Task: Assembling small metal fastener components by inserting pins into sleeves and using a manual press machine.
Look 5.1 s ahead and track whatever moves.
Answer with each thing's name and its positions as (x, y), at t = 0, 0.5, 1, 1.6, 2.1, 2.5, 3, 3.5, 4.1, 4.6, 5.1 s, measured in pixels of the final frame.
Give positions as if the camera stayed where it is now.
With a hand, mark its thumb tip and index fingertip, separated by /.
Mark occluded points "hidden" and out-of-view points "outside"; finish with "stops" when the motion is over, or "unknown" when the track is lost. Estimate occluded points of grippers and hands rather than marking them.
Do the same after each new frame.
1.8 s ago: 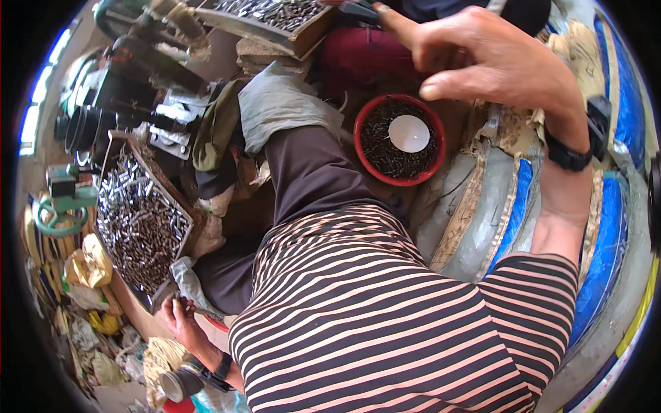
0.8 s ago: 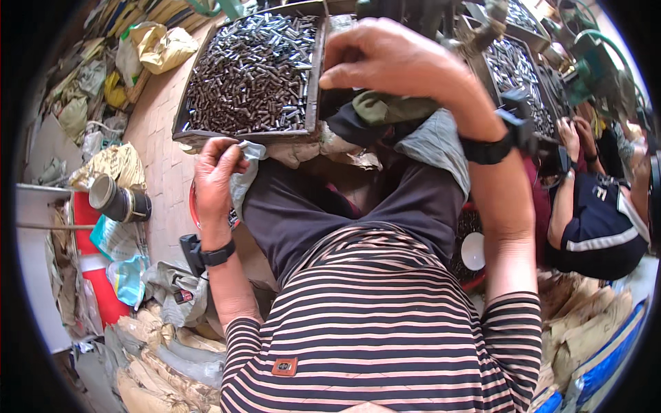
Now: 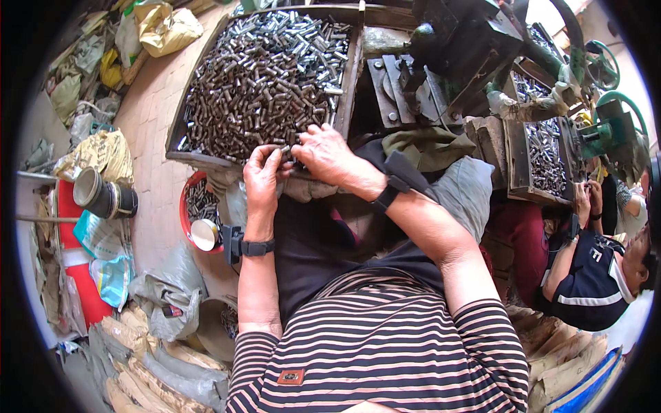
small metal sleeve: (284, 151) (283, 150) (277, 142) (330, 148) (343, 148) (346, 154) (347, 167) (335, 166) (326, 166) (344, 172) (333, 180)
small metal pin: hidden hidden (327, 138) (351, 147) (357, 144) (357, 152) (355, 165) (343, 166) (360, 160) (355, 173) (340, 180)
left hand: (277, 150)/(280, 149) (273, 151)/(275, 149) (270, 142)/(271, 140) (319, 150)/(321, 144) (335, 150)/(337, 144) (339, 156)/(341, 151) (339, 170)/(339, 165) (328, 165)/(331, 163) (315, 164)/(320, 164) (337, 167)/(338, 170) (327, 176)/(331, 173)
right hand: (306, 160)/(302, 154) (301, 156)/(300, 152) (331, 138)/(331, 135) (359, 137)/(360, 146) (371, 136)/(368, 143) (370, 144)/(366, 150) (364, 155)/(363, 160) (352, 162)/(354, 167) (371, 158)/(373, 162) (365, 170)/(365, 174) (345, 181)/(350, 183)

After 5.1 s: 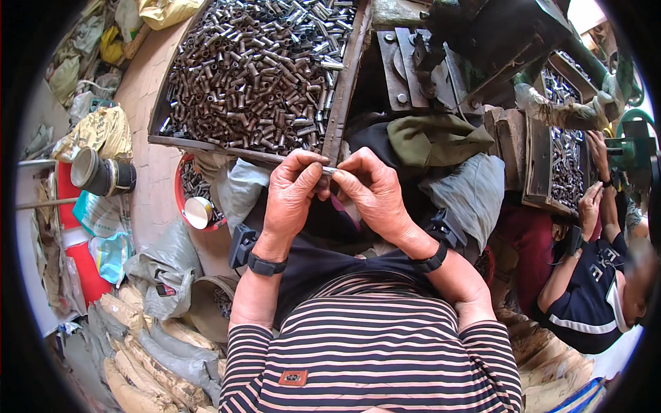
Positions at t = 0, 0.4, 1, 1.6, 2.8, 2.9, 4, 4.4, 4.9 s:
small metal sleeve: hidden hidden hidden (301, 130) (318, 143) (318, 144) (292, 139) hidden hidden
small metal pin: hidden hidden hidden (337, 127) (339, 147) (338, 147) hidden hidden hidden
left hand: (317, 166)/(323, 162) (295, 153)/(308, 154) (284, 117)/(270, 117) (282, 126)/(288, 122) (305, 142)/(308, 143) (305, 143)/(308, 143) (282, 113)/(294, 110) (312, 91)/(309, 84) (305, 106)/(302, 104)
right hand: (337, 173)/(343, 175) (323, 160)/(325, 165) (335, 82)/(343, 74) (350, 125)/(349, 122) (351, 148)/(350, 145) (351, 148)/(350, 145) (329, 104)/(337, 88) (325, 108)/(329, 89) (342, 108)/(347, 102)

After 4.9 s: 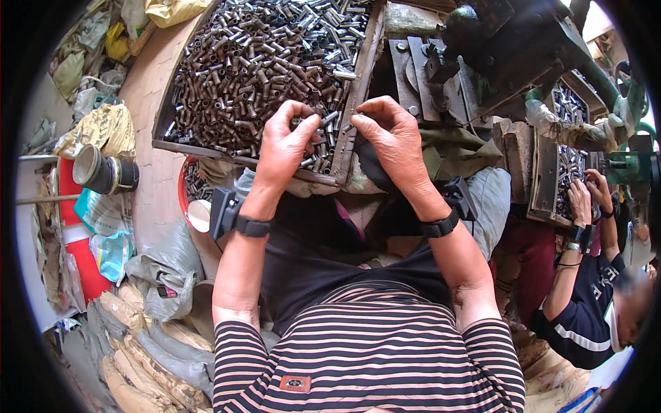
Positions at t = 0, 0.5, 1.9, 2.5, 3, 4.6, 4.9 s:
small metal sleeve: (327, 120) (332, 138) (336, 167) (317, 151) (293, 141) hidden hidden
small metal pin: (355, 113) (347, 133) (345, 166) (323, 155) hidden hidden hidden
left hand: (314, 118)/(310, 115) (316, 138)/(318, 136) (324, 162)/(334, 150) (308, 143)/(313, 142) (270, 127)/(287, 127) (351, 146)/(356, 137) (362, 150)/(367, 142)
right hand: (352, 121)/(356, 115) (363, 123)/(363, 128) (361, 158)/(359, 160) (327, 153)/(333, 157) (333, 118)/(334, 114) (394, 150)/(393, 145) (404, 156)/(402, 149)

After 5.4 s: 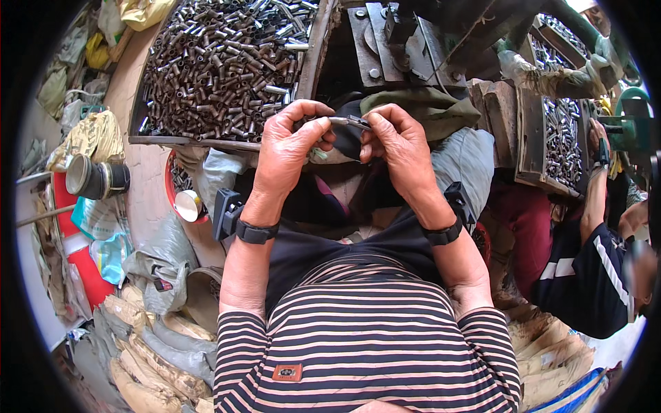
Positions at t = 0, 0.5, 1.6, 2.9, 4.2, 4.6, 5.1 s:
cloth-wrapped press lever: (555, 81) (555, 81) (573, 79) (587, 76) (584, 78) stops
small metal sleeve: (338, 121) (352, 126) (367, 37) (377, 30) (373, 30) (367, 32) (359, 35)
small metal pin: (358, 123) (366, 130) (374, 36) hidden hidden hidden hidden
left hand: (325, 119)/(331, 112) (339, 126)/(343, 119) (361, 37)/(360, 35) (372, 21)/(368, 25) (369, 23)/(367, 27) (387, 21)/(386, 26) (356, 22)/(353, 30)
right hand: (373, 114)/(367, 121) (379, 120)/(374, 128) (594, 93)/(582, 72) (585, 42)/(585, 43) (583, 44)/(580, 44) (569, 60)/(572, 63) (571, 51)/(575, 52)

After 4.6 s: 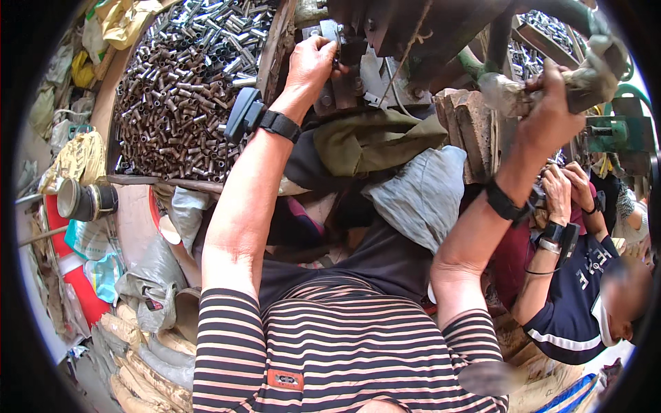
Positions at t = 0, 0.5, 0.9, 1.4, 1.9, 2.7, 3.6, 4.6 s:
cloth-wrapped press lever: (558, 91) (560, 96) (556, 89) (559, 95) (530, 95) stops
left hand: (338, 40)/(339, 45) (305, 46)/(305, 53) (328, 43)/(331, 50) (308, 46)/(300, 49) (195, 127)/(196, 126) (208, 136)/(200, 132) (212, 144)/(216, 140) (217, 148)/(221, 144)
right hand: (545, 66)/(548, 69) (547, 55)/(552, 55) (548, 52)/(550, 53) (544, 66)/(548, 67) (483, 128)/(482, 122) (251, 106)/(258, 99) (245, 112)/(246, 103) (242, 109)/(242, 103)

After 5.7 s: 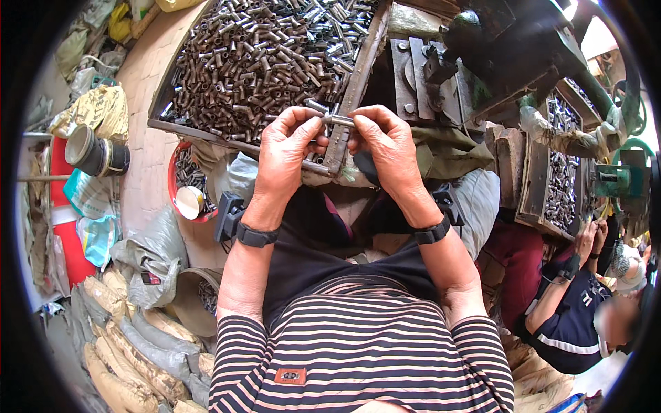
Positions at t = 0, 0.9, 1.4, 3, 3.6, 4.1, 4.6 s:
small metal sleeve: (328, 119) (342, 132) (342, 161) hidden hidden hidden hidden
small metal pin: (345, 122) (359, 135) (351, 162) hidden hidden hidden hidden
small metal sleeve: hidden hidden hidden (294, 121) (328, 129) (330, 129) (338, 130)
small metal pin: hidden hidden hidden (320, 130) (335, 134) (345, 135) (353, 131)
left hand: (315, 120)/(318, 115) (330, 130)/(333, 123) (334, 157)/(340, 146) (286, 120)/(287, 124) (318, 129)/(325, 124) (318, 128)/(321, 122) (324, 133)/(326, 125)
right hand: (358, 116)/(351, 121) (374, 130)/(369, 134) (365, 150)/(361, 154) (329, 139)/(335, 132) (346, 128)/(345, 129) (352, 141)/(346, 133) (367, 122)/(368, 125)

